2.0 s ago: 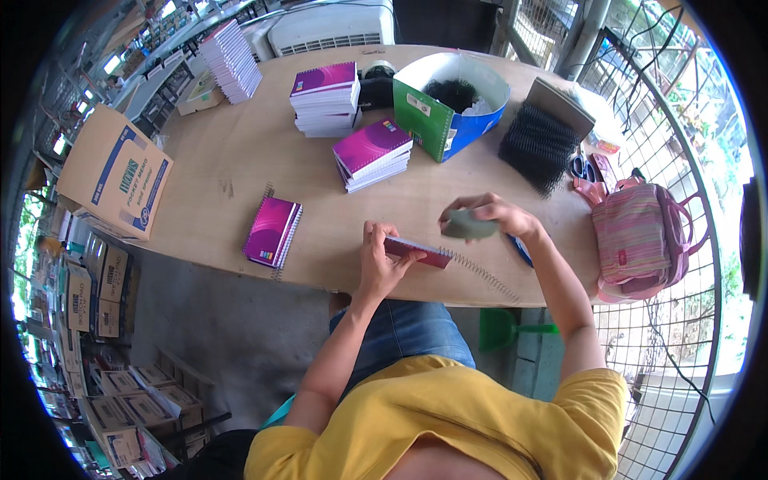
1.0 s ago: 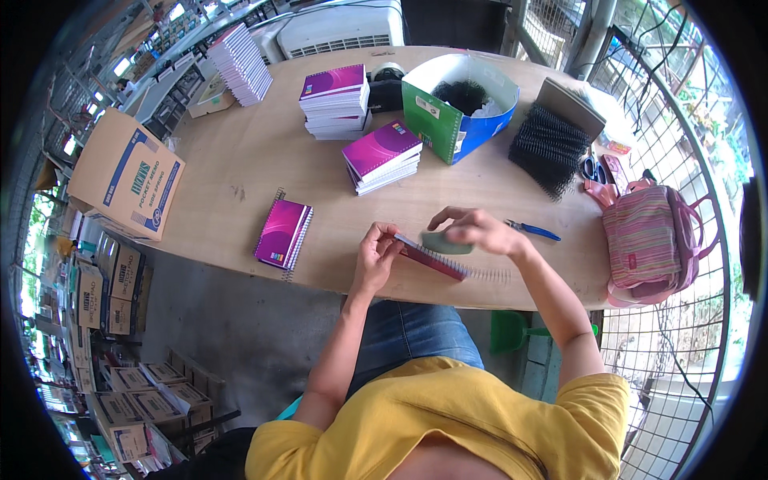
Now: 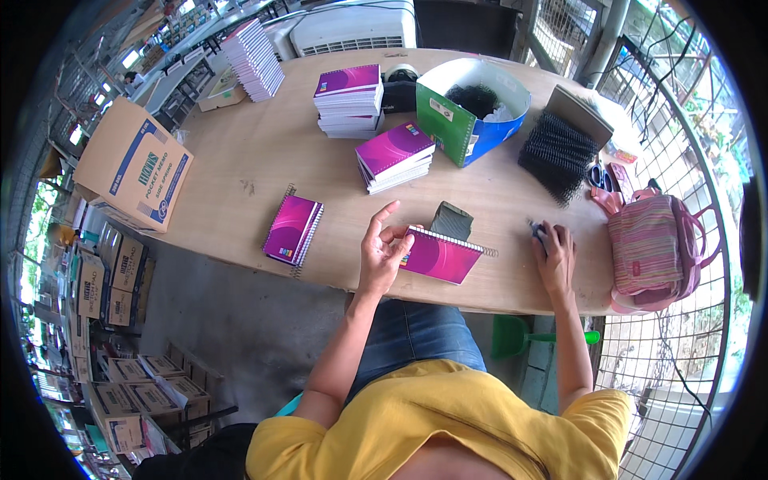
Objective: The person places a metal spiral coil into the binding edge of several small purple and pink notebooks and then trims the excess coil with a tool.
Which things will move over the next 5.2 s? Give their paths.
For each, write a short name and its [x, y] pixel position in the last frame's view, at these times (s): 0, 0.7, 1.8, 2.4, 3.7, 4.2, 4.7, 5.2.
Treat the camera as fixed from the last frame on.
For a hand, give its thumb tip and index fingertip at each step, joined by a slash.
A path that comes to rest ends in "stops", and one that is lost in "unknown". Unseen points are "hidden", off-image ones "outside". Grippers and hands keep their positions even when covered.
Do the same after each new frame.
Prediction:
purple and pink notebook: [440, 256] [435, 272] [290, 225] stops
purple and pink notebook: [395, 148] [395, 148] [398, 145] [391, 138] [439, 268] [440, 270] [439, 269] [436, 264]
blue-handled cutting pliers: [541, 235] [446, 235] [523, 218] [534, 227] stops
metal spiral coil: [451, 240] [447, 253] [277, 218] stops
metal spiral coil: hidden hidden hidden hidden [485, 251] [480, 266] [478, 264] [478, 259]
left hand: [414, 236]/[396, 200] [412, 239]/[388, 204] [383, 157]/[390, 139] [409, 124]/[412, 107] [428, 265]/[425, 258] [427, 264]/[425, 257] [424, 263]/[420, 258] [422, 259]/[415, 254]
right hand: [531, 243]/[544, 219] [454, 238]/[452, 225] [531, 217]/[536, 199] [550, 189]/[550, 178] [493, 254]/[486, 244] [486, 271]/[483, 265] [482, 269]/[477, 262] [482, 262]/[476, 257]

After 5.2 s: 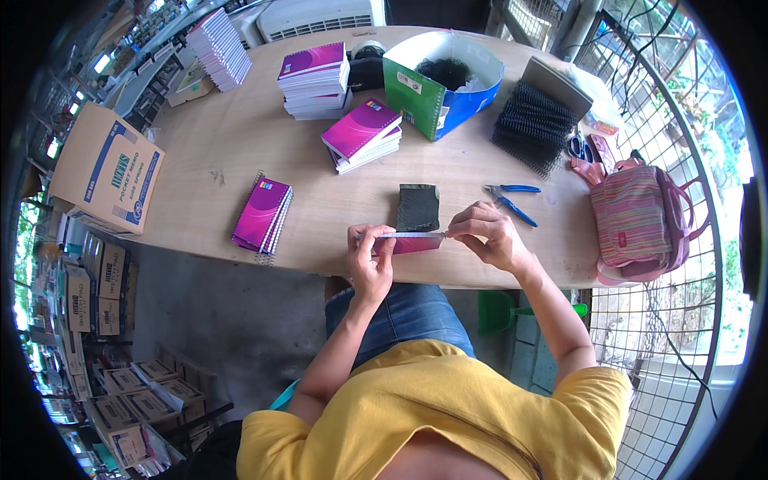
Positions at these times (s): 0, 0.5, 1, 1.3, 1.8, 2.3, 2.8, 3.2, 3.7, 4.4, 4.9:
purple and pink notebook: [410, 242] [412, 243] [412, 245] [407, 241] [410, 241] [417, 243] [417, 244] [414, 240] [424, 242] [415, 250] [417, 258]
dark green rubber pad: [418, 208] [418, 208] [418, 208] [435, 188] [441, 230] [453, 216] [436, 222] [435, 223] [418, 218] [421, 224] [421, 224]
blue-handled cutting pliers: [511, 199] [511, 199] [511, 199] [511, 199] [511, 199] [511, 199] [511, 199] [511, 199] [511, 199] [463, 198] [439, 188]
metal spiral coil: [454, 234] [447, 237] [450, 242] [468, 233] [475, 250] [472, 252] [459, 250] [449, 246] [436, 242] [423, 237] [429, 243]
left hand: [395, 237]/[388, 233] [400, 239]/[395, 235] [402, 243]/[394, 238] [416, 241]/[383, 225] [422, 241]/[391, 223] [427, 244]/[394, 225] [426, 243]/[395, 225] [398, 232]/[385, 218] [396, 231]/[384, 218] [388, 228]/[363, 187] [391, 230]/[353, 189]
right hand: [458, 238]/[451, 232] [448, 244]/[445, 229] [436, 236]/[429, 218] [443, 211]/[429, 197] [460, 218]/[456, 224] [458, 216]/[454, 218] [446, 213]/[447, 217] [440, 218]/[442, 214] [428, 213]/[437, 222] [466, 211]/[464, 178] [434, 223]/[416, 210]

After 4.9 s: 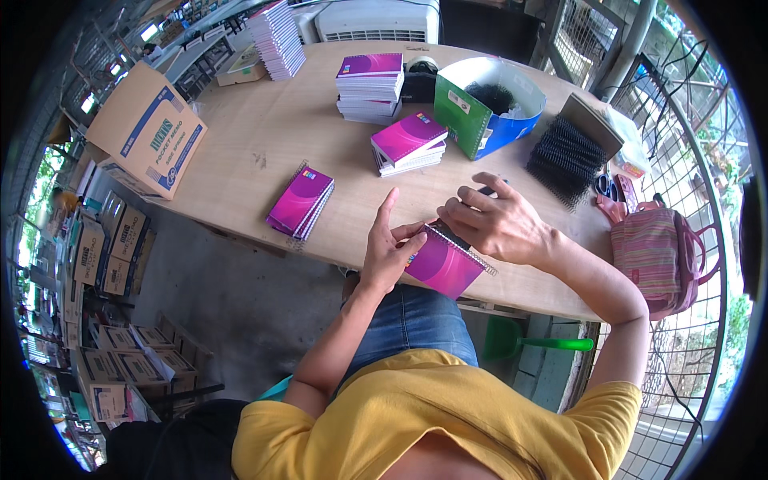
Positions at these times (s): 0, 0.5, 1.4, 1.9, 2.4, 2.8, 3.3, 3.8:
purple and pink notebook: [445, 264] [417, 276] [309, 208] [313, 208] [294, 195] stops
dark green rubber pad: [452, 233] [452, 233] [452, 233] [458, 230] [361, 200] [368, 163] [362, 58] [359, 61]
blue-handled cutting pliers: [478, 198] [537, 232] [549, 242] [549, 242] [549, 242] [544, 231] [407, 122] [412, 119]
metal spiral coil: [461, 248] [430, 268] [314, 212] [322, 210] [299, 171] stops
small stack of spiral-bound notebooks: [304, 208] [304, 208] [302, 209] [306, 207] [292, 197] stops
left hand: [424, 234]/[394, 191] [402, 245]/[398, 225] [288, 206]/[275, 186] [299, 220]/[293, 194] [359, 233]/[372, 179] [360, 190]/[378, 146] [367, 71]/[357, 43] [311, 93]/[297, 68]
right hand: [467, 232]/[453, 217] [532, 236]/[534, 218] [319, 194]/[358, 193] [447, 240]/[465, 211] [502, 212]/[533, 193] [538, 245]/[541, 233] [411, 145]/[410, 129] [592, 151]/[600, 146]

